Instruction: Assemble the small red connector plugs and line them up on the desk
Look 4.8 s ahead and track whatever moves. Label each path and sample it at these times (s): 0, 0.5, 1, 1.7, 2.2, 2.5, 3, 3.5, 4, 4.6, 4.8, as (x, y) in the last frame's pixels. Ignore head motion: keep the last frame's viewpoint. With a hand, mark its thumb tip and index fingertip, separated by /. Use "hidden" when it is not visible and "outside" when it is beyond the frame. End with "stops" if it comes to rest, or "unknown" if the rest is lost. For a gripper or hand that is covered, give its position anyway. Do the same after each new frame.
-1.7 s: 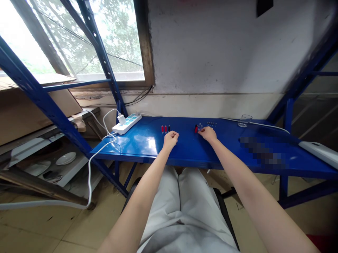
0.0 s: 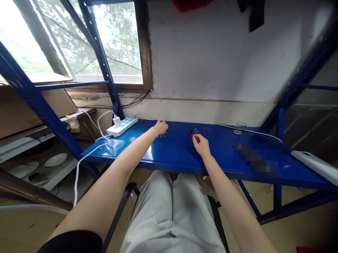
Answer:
black connector sleeve: (166, 131) (181, 134) (181, 143) stops
left hand: (169, 133)/(165, 134) (182, 134)/(185, 133) (180, 143)/(182, 141) (180, 141)/(181, 141) (179, 141)/(178, 139) (179, 141)/(178, 140) (179, 140)/(179, 141) (176, 137)/(177, 143) stops
right hand: (193, 137)/(192, 138) (191, 136)/(190, 141) (185, 140)/(187, 146) (185, 140)/(186, 145) stops

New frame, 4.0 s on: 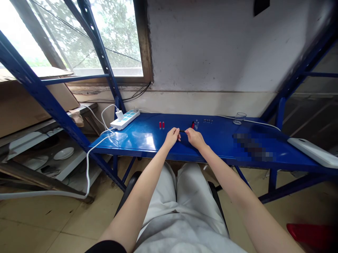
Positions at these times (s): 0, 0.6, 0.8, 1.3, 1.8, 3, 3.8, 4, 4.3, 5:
black connector sleeve: (182, 131) (181, 131) (181, 131) (181, 132) (182, 131) (181, 131) (181, 130) (180, 131) (180, 130) (175, 127)
left hand: (179, 128)/(179, 134) (178, 127)/(178, 136) (178, 127)/(178, 136) (178, 127)/(177, 135) (179, 129)/(180, 131) (177, 128)/(178, 134) (178, 129)/(178, 129) (177, 129)/(178, 129) (177, 129)/(178, 128) (173, 127)/(174, 127)

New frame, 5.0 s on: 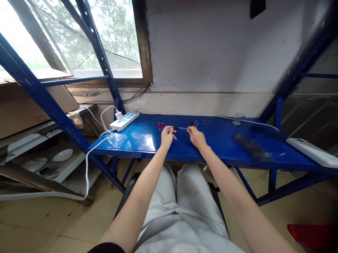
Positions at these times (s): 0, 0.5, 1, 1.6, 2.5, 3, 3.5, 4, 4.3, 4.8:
black connector sleeve: (174, 128) (179, 132) (182, 134) (195, 129) (193, 127) stops
clear connector insert: (183, 129) (183, 132) hidden hidden hidden hidden (196, 129) (196, 130) (196, 129) hidden
left hand: (173, 128)/(173, 128) (181, 133)/(179, 133) (180, 133)/(182, 132) (177, 131)/(179, 130) (179, 133)/(180, 132) (180, 133)/(181, 133) (180, 133)/(180, 134) (179, 133)/(181, 134) (173, 131)/(174, 129) (160, 119)/(161, 116)
right hand: (188, 131)/(187, 129) (184, 135)/(183, 134) (183, 136)/(183, 137) (194, 130)/(194, 132) (192, 130)/(193, 132) (195, 131)/(196, 132) (196, 131)/(197, 133) (195, 132)/(197, 133) (199, 128)/(199, 132) (197, 127)/(200, 135)

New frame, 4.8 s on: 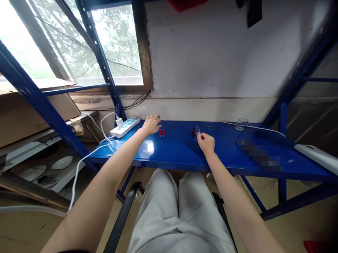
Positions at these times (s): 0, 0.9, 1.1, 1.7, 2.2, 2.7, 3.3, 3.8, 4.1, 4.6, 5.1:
red connector sleeve: (163, 132) (168, 130) (172, 124) (178, 135) (182, 137) (181, 137) (182, 138) (179, 136) (177, 134) (193, 135) (194, 135)
clear connector insert: hidden hidden (175, 126) (182, 133) hidden hidden hidden (184, 137) (188, 132) (200, 136) (199, 137)
left hand: (161, 125)/(162, 123) (167, 128)/(169, 128) (169, 123)/(170, 122) (175, 135)/(176, 134) (181, 137)/(182, 136) (179, 135)/(180, 135) (180, 136)/(180, 136) (179, 135)/(179, 135) (177, 134)/(177, 134) (195, 137)/(193, 138) (195, 137)/(193, 139)
right hand: (199, 133)/(202, 142) (199, 134)/(202, 143) (197, 134)/(200, 143) (189, 137)/(189, 139) (187, 138)/(187, 141) (187, 139)/(186, 139) (186, 140)/(184, 137) (186, 139)/(185, 137) (191, 136)/(190, 134) (201, 136)/(202, 136) (199, 140)/(200, 141)

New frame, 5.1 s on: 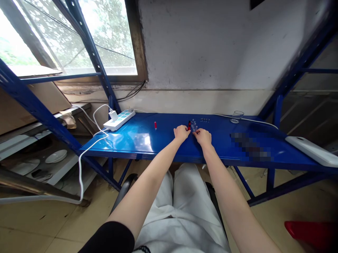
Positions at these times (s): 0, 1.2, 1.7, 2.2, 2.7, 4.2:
red connector sleeve: (155, 124) hidden (157, 122) (163, 128) stops
left hand: (190, 130)/(188, 131) (162, 121)/(161, 119) (157, 122)/(158, 125) (160, 123)/(164, 129) (163, 124)/(166, 130) unknown
right hand: (194, 132)/(195, 133) (198, 127)/(198, 128) (198, 125)/(196, 127) (170, 128)/(172, 129) (169, 131)/(170, 135) (171, 131)/(169, 130)

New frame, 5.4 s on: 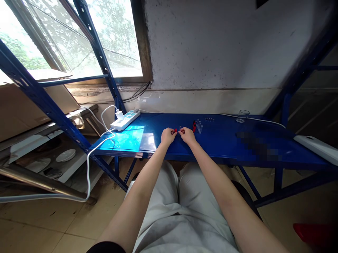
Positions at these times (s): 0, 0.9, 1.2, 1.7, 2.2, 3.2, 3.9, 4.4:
left hand: (176, 133)/(175, 134) (166, 128)/(168, 126) (172, 129)/(176, 125) (174, 130)/(175, 129) (171, 127)/(172, 125) (171, 127)/(172, 125) (175, 128)/(175, 127) (175, 129)/(175, 127)

